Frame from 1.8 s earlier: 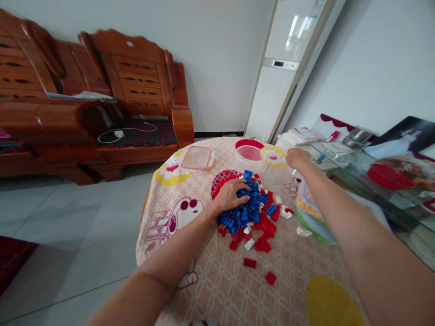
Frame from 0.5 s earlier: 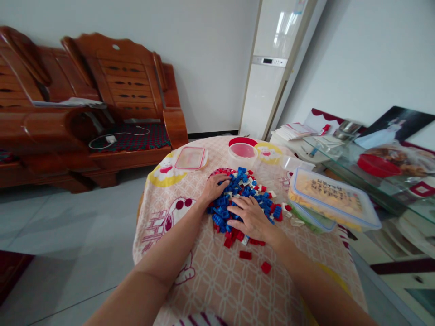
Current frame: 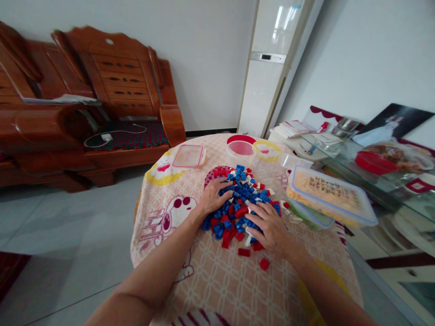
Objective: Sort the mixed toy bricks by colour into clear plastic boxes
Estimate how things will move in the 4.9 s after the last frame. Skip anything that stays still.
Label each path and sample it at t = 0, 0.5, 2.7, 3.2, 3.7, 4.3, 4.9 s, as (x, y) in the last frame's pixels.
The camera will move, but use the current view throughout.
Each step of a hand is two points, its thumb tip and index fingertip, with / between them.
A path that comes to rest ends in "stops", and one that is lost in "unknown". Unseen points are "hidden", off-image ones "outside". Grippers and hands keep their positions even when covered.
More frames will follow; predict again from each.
large clear plastic box: (326, 202) (326, 202) (312, 207) (317, 208) (321, 209) (320, 207) (315, 204)
blue-rimmed lid with calligraphy: (330, 192) (330, 192) (318, 196) (320, 196) (331, 201) (327, 198) (276, 159)
batch of yellow toy bricks: (325, 198) (325, 198) (311, 200) (313, 200) (317, 201) (314, 200) (310, 200)
left hand: (231, 190)/(233, 183) (229, 186)/(234, 182) (287, 180)/(278, 183) (289, 180)/(280, 183) (292, 181)/(280, 184) (285, 179)/(278, 181) (241, 151)/(236, 155)
right hand: (249, 228)/(243, 217) (300, 211)/(294, 199) (307, 175)/(313, 180) (323, 177)/(320, 186) (320, 212)/(307, 218) (373, 235)/(365, 231) (346, 214)/(346, 214)

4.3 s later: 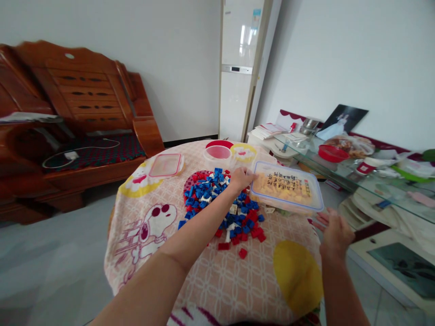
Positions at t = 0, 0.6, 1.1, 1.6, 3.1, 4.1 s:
large clear plastic box: (285, 196) (284, 194) (282, 192) (257, 170) (242, 148) (308, 241)
blue-rimmed lid with calligraphy: (286, 186) (240, 158) (151, 136) (164, 160) stops
batch of yellow toy bricks: (284, 191) (283, 192) (282, 191) (258, 172) (227, 188) (228, 191)
left hand: (257, 175)/(251, 178) (212, 154)/(209, 159) (154, 150)/(155, 142) (189, 166)/(189, 159) (205, 164)/(214, 165) (224, 195)/(223, 196)
right hand: (328, 212)/(324, 210) (308, 198)/(309, 198) (310, 195)/(312, 195) (282, 164)/(287, 161) (252, 152)/(255, 137) (339, 239)/(338, 244)

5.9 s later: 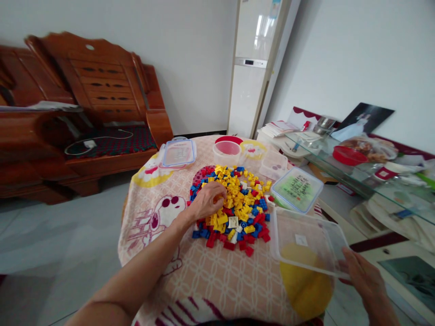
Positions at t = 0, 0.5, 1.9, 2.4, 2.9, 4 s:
large clear plastic box: (296, 193) (296, 193) (296, 193) (297, 193) (297, 193) (306, 188)
blue-rimmed lid with calligraphy: (297, 188) (297, 188) (297, 188) (298, 188) (299, 188) (306, 182)
pile of mixed toy bricks: (230, 206) (228, 206) (230, 204) (232, 205) (231, 207) (224, 227)
batch of yellow toy bricks: (231, 195) (226, 197) (232, 193) (231, 197) (231, 201) (221, 188)
batch of green toy bricks: (295, 191) (295, 191) (295, 191) (295, 192) (295, 192) (304, 184)
left hand: (221, 200)/(225, 201) (206, 182)/(211, 179) (243, 207)/(242, 192) (226, 219)/(226, 217) (221, 217)/(227, 203) (281, 175)/(282, 182)

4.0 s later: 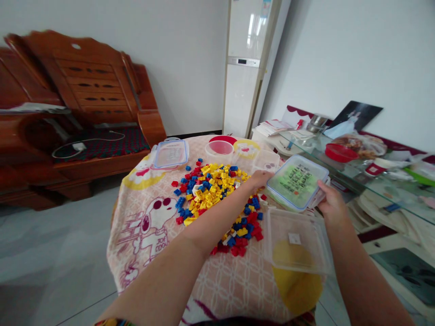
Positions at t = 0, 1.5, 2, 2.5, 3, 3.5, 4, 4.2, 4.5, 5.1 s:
large clear plastic box: (296, 186) (239, 203) (219, 163) (221, 167) (221, 168) (232, 181) (231, 183) (242, 182) (242, 180) (248, 177)
blue-rimmed lid with calligraphy: (297, 180) (237, 198) (217, 158) (220, 163) (220, 163) (230, 175) (227, 173) (208, 164) (192, 161) (167, 155)
batch of green toy bricks: (295, 182) (237, 198) (222, 161) (222, 169) (223, 174) (232, 183) (231, 186) (240, 185) (239, 185) (246, 182)
left hand: (274, 174)/(275, 181) (224, 188)/(216, 186) (205, 162)/(201, 164) (207, 168)/(204, 173) (209, 169)/(202, 173) (216, 173)/(209, 177) (213, 169)/(208, 173) (192, 159)/(192, 161) unknown

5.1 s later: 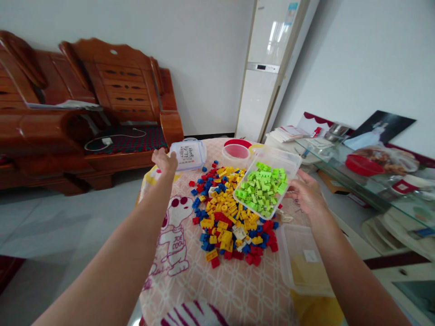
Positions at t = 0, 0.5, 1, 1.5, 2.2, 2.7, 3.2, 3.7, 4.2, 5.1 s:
large clear plastic box: (309, 260) (309, 260) (309, 260) (309, 260) (309, 260) (309, 260) (324, 258) (338, 255) (334, 243) (334, 245)
large clear plastic box: (266, 183) (262, 174) (254, 170) (247, 163) (329, 166) (309, 198) stops
pile of mixed toy bricks: (231, 216) (231, 216) (231, 216) (231, 216) (231, 216) (231, 216) (231, 216) (231, 216) (231, 216) (238, 210)
batch of green toy bricks: (262, 188) (256, 184) (247, 190) (245, 203) stops
left hand: (177, 149)/(172, 149) (234, 174)/(237, 171) (229, 173)/(233, 170) (225, 172)/(236, 176) (225, 173)/(236, 181) (224, 175)/(234, 181) (223, 174)/(234, 182) (224, 175)/(235, 183) (224, 175)/(234, 183) (234, 184)/(241, 194)
right hand: (286, 182)/(288, 168) (276, 177)/(290, 154) (266, 181)/(279, 149) (263, 189)/(272, 157) (333, 181)/(369, 167) (324, 204)/(333, 201) (287, 263)/(291, 266) (304, 259)/(305, 274) (301, 244)/(301, 251) (235, 218)/(232, 200)

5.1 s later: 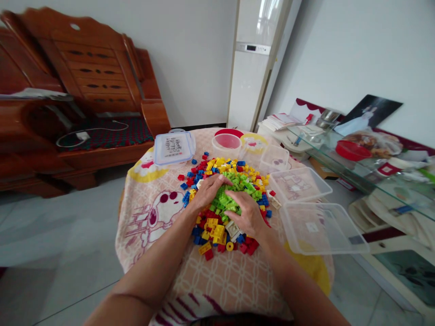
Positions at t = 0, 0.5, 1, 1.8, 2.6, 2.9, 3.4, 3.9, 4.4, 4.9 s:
batch of green toy bricks: (235, 194) (238, 197) (237, 204) (236, 205) (233, 213) (236, 207) hidden hidden hidden hidden
left hand: (225, 176)/(233, 186) (232, 200)/(230, 206) (222, 201)/(219, 210) (208, 178)/(200, 170) (226, 184)/(229, 158) (209, 223)/(216, 188) (213, 239)/(229, 203) (216, 193)/(227, 173) (221, 206)/(228, 189) (228, 210)/(234, 195)
right hand: (227, 210)/(223, 192) (240, 223)/(230, 214) (254, 217)/(251, 208) (253, 193)/(256, 185) (246, 190)/(240, 174) (254, 226)/(254, 201) (239, 231)/(231, 204) (248, 203)/(244, 183) (264, 264)/(255, 263) outside

